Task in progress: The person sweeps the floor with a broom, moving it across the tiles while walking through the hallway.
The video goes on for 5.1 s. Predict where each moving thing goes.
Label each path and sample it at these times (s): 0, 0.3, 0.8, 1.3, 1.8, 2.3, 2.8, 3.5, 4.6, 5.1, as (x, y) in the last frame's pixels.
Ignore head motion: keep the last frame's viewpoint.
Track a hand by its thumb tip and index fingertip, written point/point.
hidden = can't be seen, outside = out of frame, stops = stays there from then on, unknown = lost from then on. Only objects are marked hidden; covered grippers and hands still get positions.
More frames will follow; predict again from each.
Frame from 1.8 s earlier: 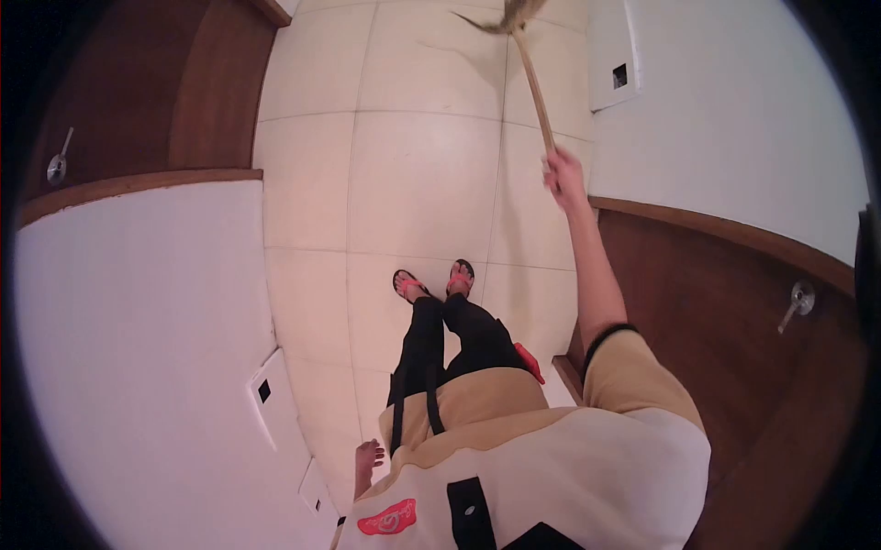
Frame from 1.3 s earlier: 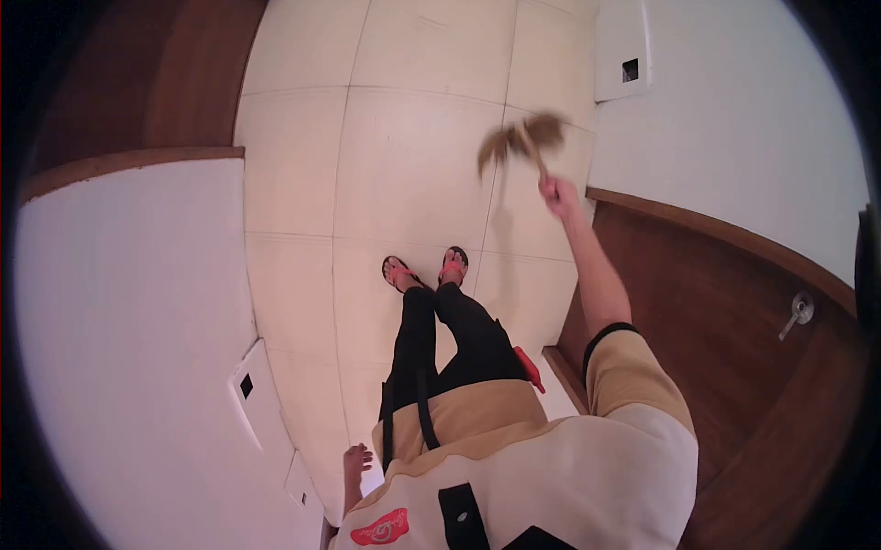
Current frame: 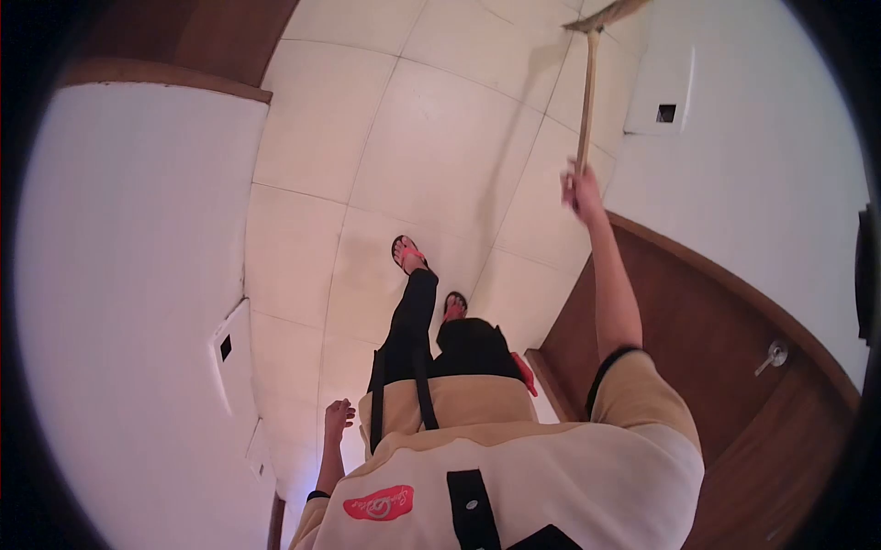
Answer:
straw broom with wooden handle: (592, 55) (447, 188) (618, 89) (628, 49) (477, 173) outside outside (395, 1) outside outside
left hand: (346, 401)/(350, 406) (357, 383)/(362, 388) (447, 411)/(450, 413) (497, 398)/(497, 401) (492, 363)/(496, 367) (490, 354)/(494, 360) (499, 328)/(506, 332) (582, 262)/(573, 265) (548, 219)/(553, 230) (501, 191)/(505, 204)
right hand: (571, 173)/(570, 160) (551, 310)/(544, 295) (644, 134)/(644, 129) (673, 176)/(668, 174) (540, 176)/(533, 173) (644, 9)/(644, 9) (652, 11)/(648, 9) outside outside outside

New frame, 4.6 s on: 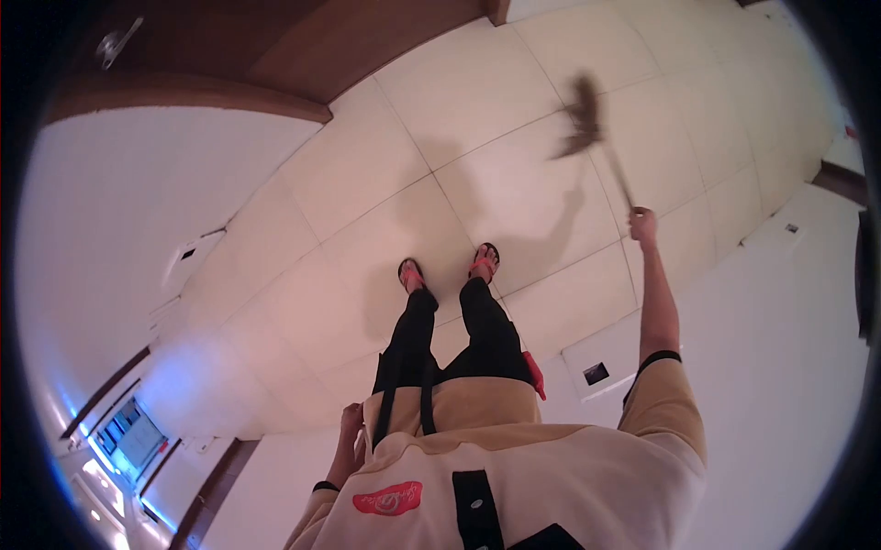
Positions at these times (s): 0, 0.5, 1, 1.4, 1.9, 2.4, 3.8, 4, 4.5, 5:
straw broom with wooden handle: (608, 151) (461, 186) (334, 200) (559, 81) (320, 227) (593, 90) (734, 46) (701, 26) (747, 95) (716, 134)
left hand: (363, 403)/(366, 408) (362, 365)/(363, 369) (327, 376)/(333, 382) (321, 353)/(327, 359) (318, 342)/(324, 348) (308, 325)/(314, 332) unknown
right hand: (627, 213)/(627, 211) (566, 307)/(562, 294) (393, 206)/(392, 204) (556, 138)/(555, 145) (389, 276)/(392, 268) (563, 179)/(577, 174) (697, 48)/(701, 51) (687, 58)/(689, 61) (708, 111)/(712, 113) (682, 157)/(686, 158)

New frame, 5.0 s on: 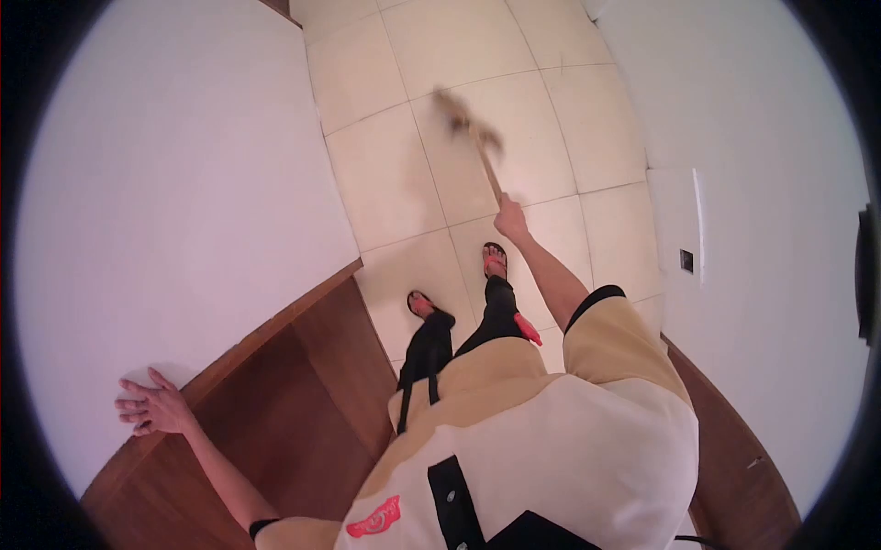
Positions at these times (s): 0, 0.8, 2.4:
straw broom with wooden handle: (478, 142) (576, 277) (603, 20)
left hand: (151, 372)/(122, 383) (275, 219)/(256, 201) (582, 70)/(571, 75)
right hand: (505, 210)/(505, 200) (542, 293)/(545, 293) (600, 102)/(596, 92)

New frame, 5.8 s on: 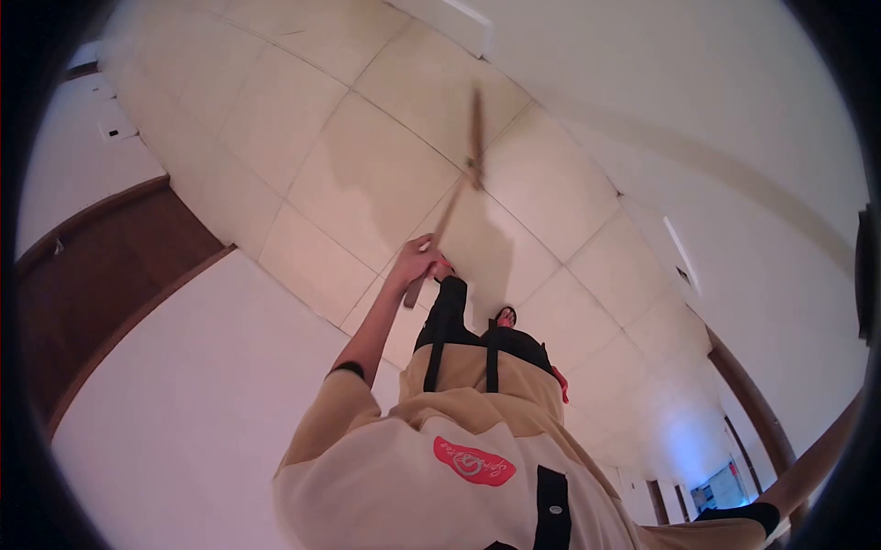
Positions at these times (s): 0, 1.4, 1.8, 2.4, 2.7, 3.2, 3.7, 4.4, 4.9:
straw broom with wooden handle: hidden hidden hidden (479, 224) (302, 178) (270, 262) (344, 333) (160, 155) (154, 124)

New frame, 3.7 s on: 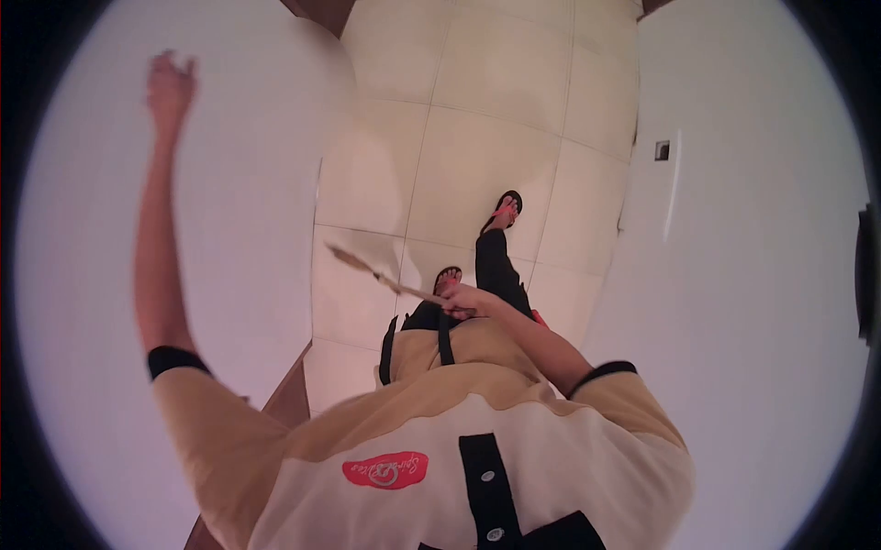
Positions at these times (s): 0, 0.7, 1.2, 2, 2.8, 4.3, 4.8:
straw broom with wooden handle: (396, 286) outside outside (533, 61) (623, 187) (628, 21) outside
right hand: (443, 308)/(439, 308) (522, 23)/(522, 22) (577, 18)/(577, 17) (539, 74)/(541, 76) (631, 212)/(633, 213) (672, 56)/(669, 63) outside

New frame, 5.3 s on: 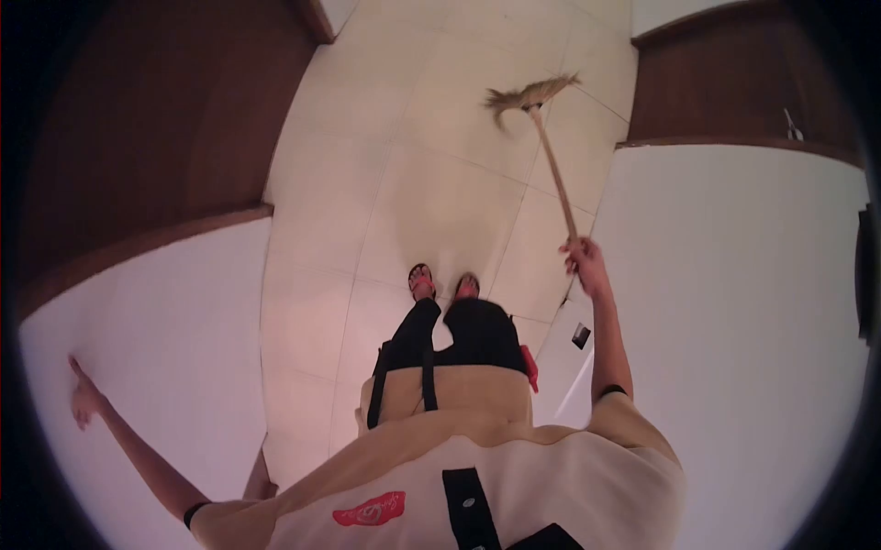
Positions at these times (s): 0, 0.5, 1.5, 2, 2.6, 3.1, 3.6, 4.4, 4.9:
straw broom with wooden handle: (541, 132) (359, 244) (353, 58) (353, 75) outside (401, 35) (453, 91) (543, 282) (525, 6)
right hand: (572, 242)/(570, 245) (410, 257)/(408, 256) (392, 71)/(391, 73) (432, 114)/(427, 112) outside/(510, 2) (485, 102)/(482, 108) (493, 111)/(490, 111) (543, 342)/(541, 345) (489, 36)/(495, 31)

